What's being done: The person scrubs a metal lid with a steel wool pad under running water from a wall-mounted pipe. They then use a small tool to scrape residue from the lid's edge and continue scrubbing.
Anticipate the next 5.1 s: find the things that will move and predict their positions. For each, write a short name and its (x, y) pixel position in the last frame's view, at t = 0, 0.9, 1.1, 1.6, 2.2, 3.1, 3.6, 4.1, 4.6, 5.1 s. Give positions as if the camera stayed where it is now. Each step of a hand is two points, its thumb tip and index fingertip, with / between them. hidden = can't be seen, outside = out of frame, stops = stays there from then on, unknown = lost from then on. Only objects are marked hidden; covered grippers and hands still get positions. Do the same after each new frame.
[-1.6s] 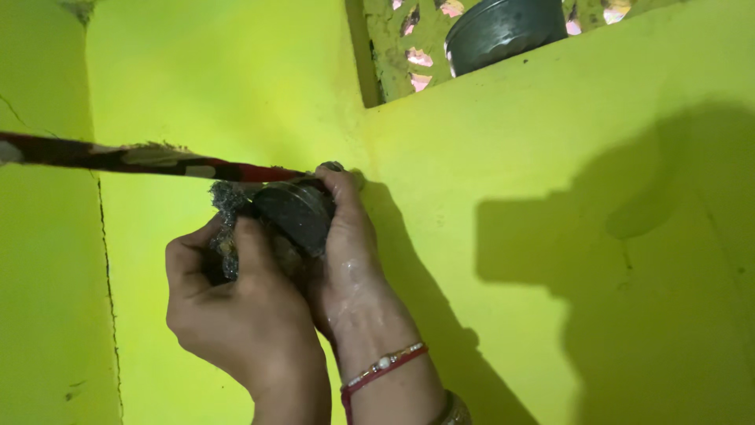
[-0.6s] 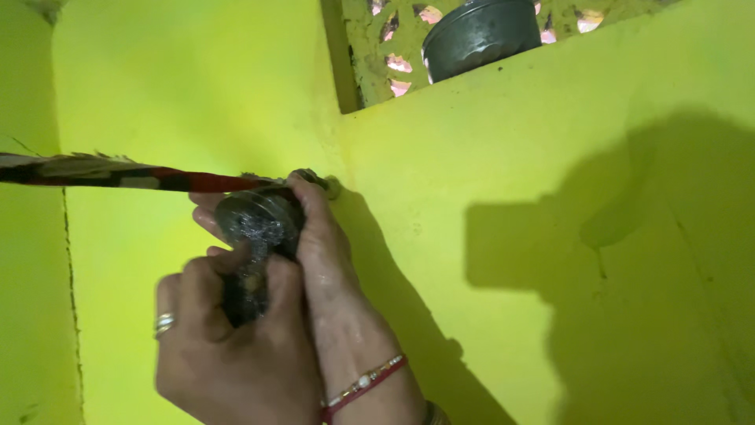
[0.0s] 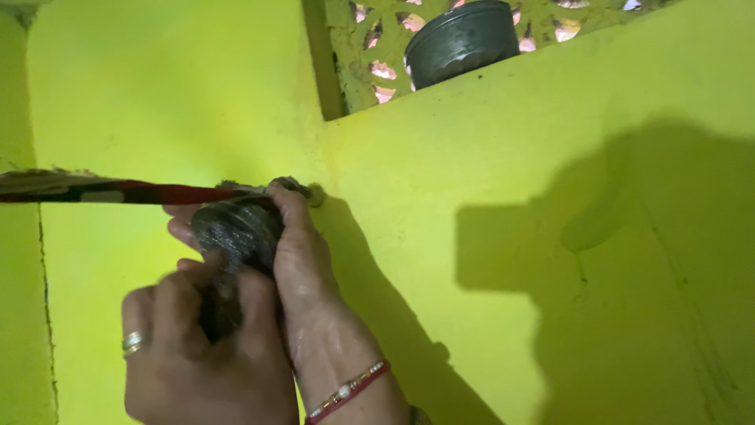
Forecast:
steel wool scrubbing pad: (224, 289) (221, 282) (231, 281) (261, 272) (193, 243) (188, 264) (200, 261) (137, 236) (193, 257) (208, 263)
left hand: (241, 273)/(213, 266) (249, 270)/(217, 257) (251, 277)/(222, 260) (270, 277)/(245, 253) (233, 249)/(211, 232) (207, 259)/(180, 260) (226, 255)/(197, 274) (193, 215)/(153, 233) (230, 254)/(191, 256) (238, 245)/(199, 241)
right hand: (282, 188)/(228, 203) (278, 181)/(229, 201) (277, 180)/(219, 202) (281, 181)/(221, 201) (281, 191)/(248, 206) (275, 171)/(247, 188) (278, 172)/(251, 186) (275, 180)/(248, 194) (272, 173)/(235, 195) (274, 177)/(234, 194)

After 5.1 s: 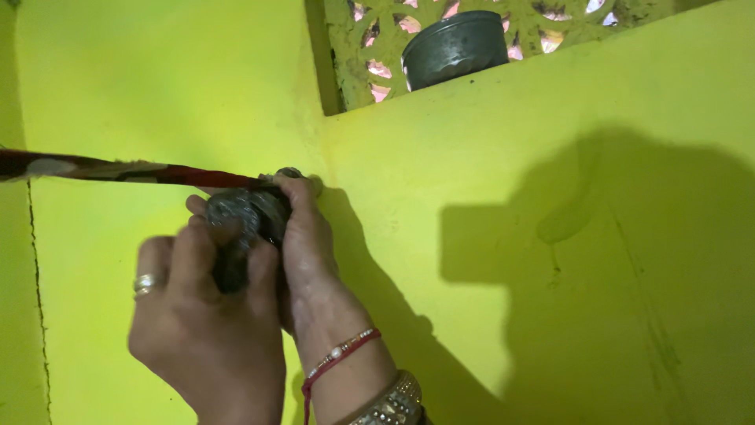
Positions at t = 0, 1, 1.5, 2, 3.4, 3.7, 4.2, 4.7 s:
steel wool scrubbing pad: (232, 246) (190, 222) (190, 223) (272, 290) (200, 249) (234, 252) (219, 247) (255, 259)
left hand: (257, 232)/(226, 227) (211, 215)/(202, 228) (198, 221)/(204, 221) (271, 279)/(257, 265) (232, 242)/(209, 240) (252, 236)/(236, 243) (247, 241)/(239, 249) (257, 249)/(241, 250)
right hand: (284, 174)/(248, 187) (296, 169)/(261, 181) (292, 174)/(268, 181) (292, 174)/(259, 188) (296, 179)/(254, 196) (301, 177)/(229, 198) (294, 171)/(219, 194) (294, 173)/(216, 200)

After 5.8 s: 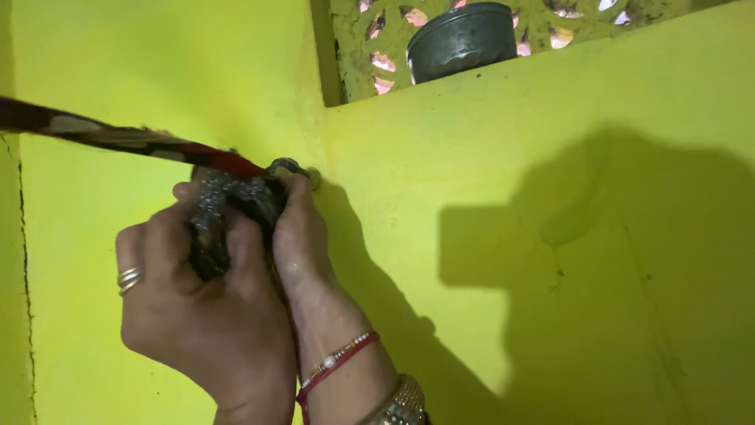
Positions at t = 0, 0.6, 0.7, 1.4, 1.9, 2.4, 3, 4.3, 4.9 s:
steel wool scrubbing pad: (211, 228) (224, 324) (216, 330) (193, 292) (188, 268) (225, 253) (225, 234) (230, 238) (230, 246)
left hand: (237, 227)/(210, 213) (241, 306)/(225, 310) (229, 310)/(204, 314) (203, 272)/(164, 226) (197, 252)/(162, 237) (245, 241)/(220, 239) (243, 245)/(218, 226) (239, 220)/(215, 227) (250, 223)/(226, 233)
right hand: (281, 160)/(227, 176) (286, 164)/(207, 186) (289, 167)/(209, 186) (299, 192)/(286, 169) (333, 173)/(251, 184) (301, 161)/(241, 158) (304, 166)/(236, 159) (306, 169)/(239, 162) (310, 175)/(241, 173)

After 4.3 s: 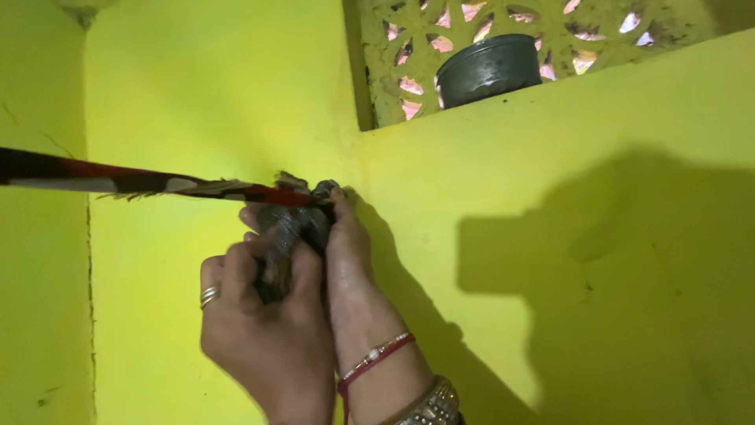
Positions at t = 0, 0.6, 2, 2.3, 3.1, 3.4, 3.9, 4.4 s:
steel wool scrubbing pad: (275, 256) (274, 264) (301, 256) (348, 260) (263, 237) (260, 255) (295, 313) (280, 347)
left hand: (283, 240)/(262, 246) (292, 242)/(271, 252) (312, 248)/(290, 231) (331, 269)/(326, 240) (276, 233)/(264, 209) (275, 256)/(259, 249) (303, 308)/(283, 282) (267, 317)/(250, 313)
right hand: (339, 192)/(279, 187) (341, 198)/(279, 196) (342, 196)/(265, 201) (345, 194)/(278, 199) (337, 195)/(302, 200) (327, 200)/(271, 208) (337, 256)/(267, 257) (327, 288)/(304, 292)

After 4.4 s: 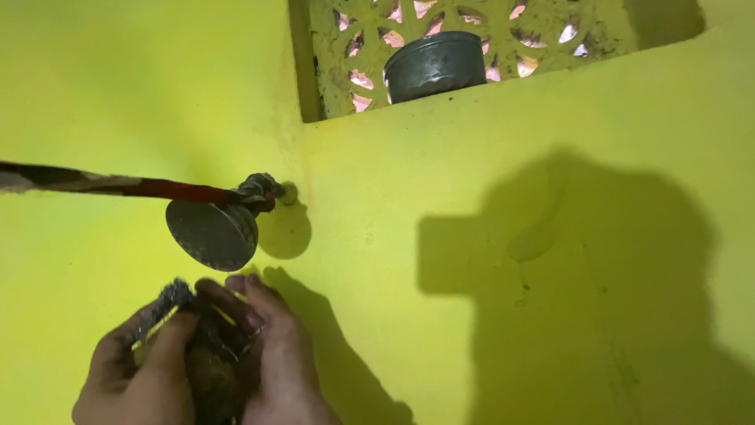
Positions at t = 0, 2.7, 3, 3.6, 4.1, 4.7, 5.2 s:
thin metal picking tool: hidden outside outside (189, 264) (125, 222) (159, 193) (170, 228)
left hand: (184, 314)/(164, 311) outside outside (172, 277)/(198, 291) (117, 238)/(124, 241) (154, 214)/(153, 208) (163, 253)/(158, 232)
right hand: (258, 281)/(231, 285) outside outside (222, 349)/(200, 302) (339, 153)/(306, 154) (247, 117)/(207, 131) (258, 102)/(216, 116)

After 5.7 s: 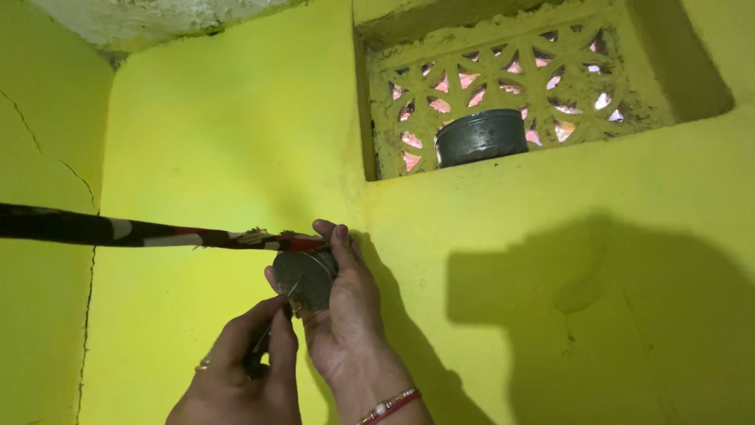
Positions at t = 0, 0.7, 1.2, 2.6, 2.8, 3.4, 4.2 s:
thin metal picking tool: (274, 319) (260, 319) hidden hidden (265, 385) (258, 349) (250, 301)
left hand: (287, 310)/(279, 299) (279, 305)/(266, 307) (282, 295)/(270, 298) (292, 290)/(279, 293) (287, 285)/(271, 309) (278, 294)/(263, 302) (279, 282)/(259, 295)

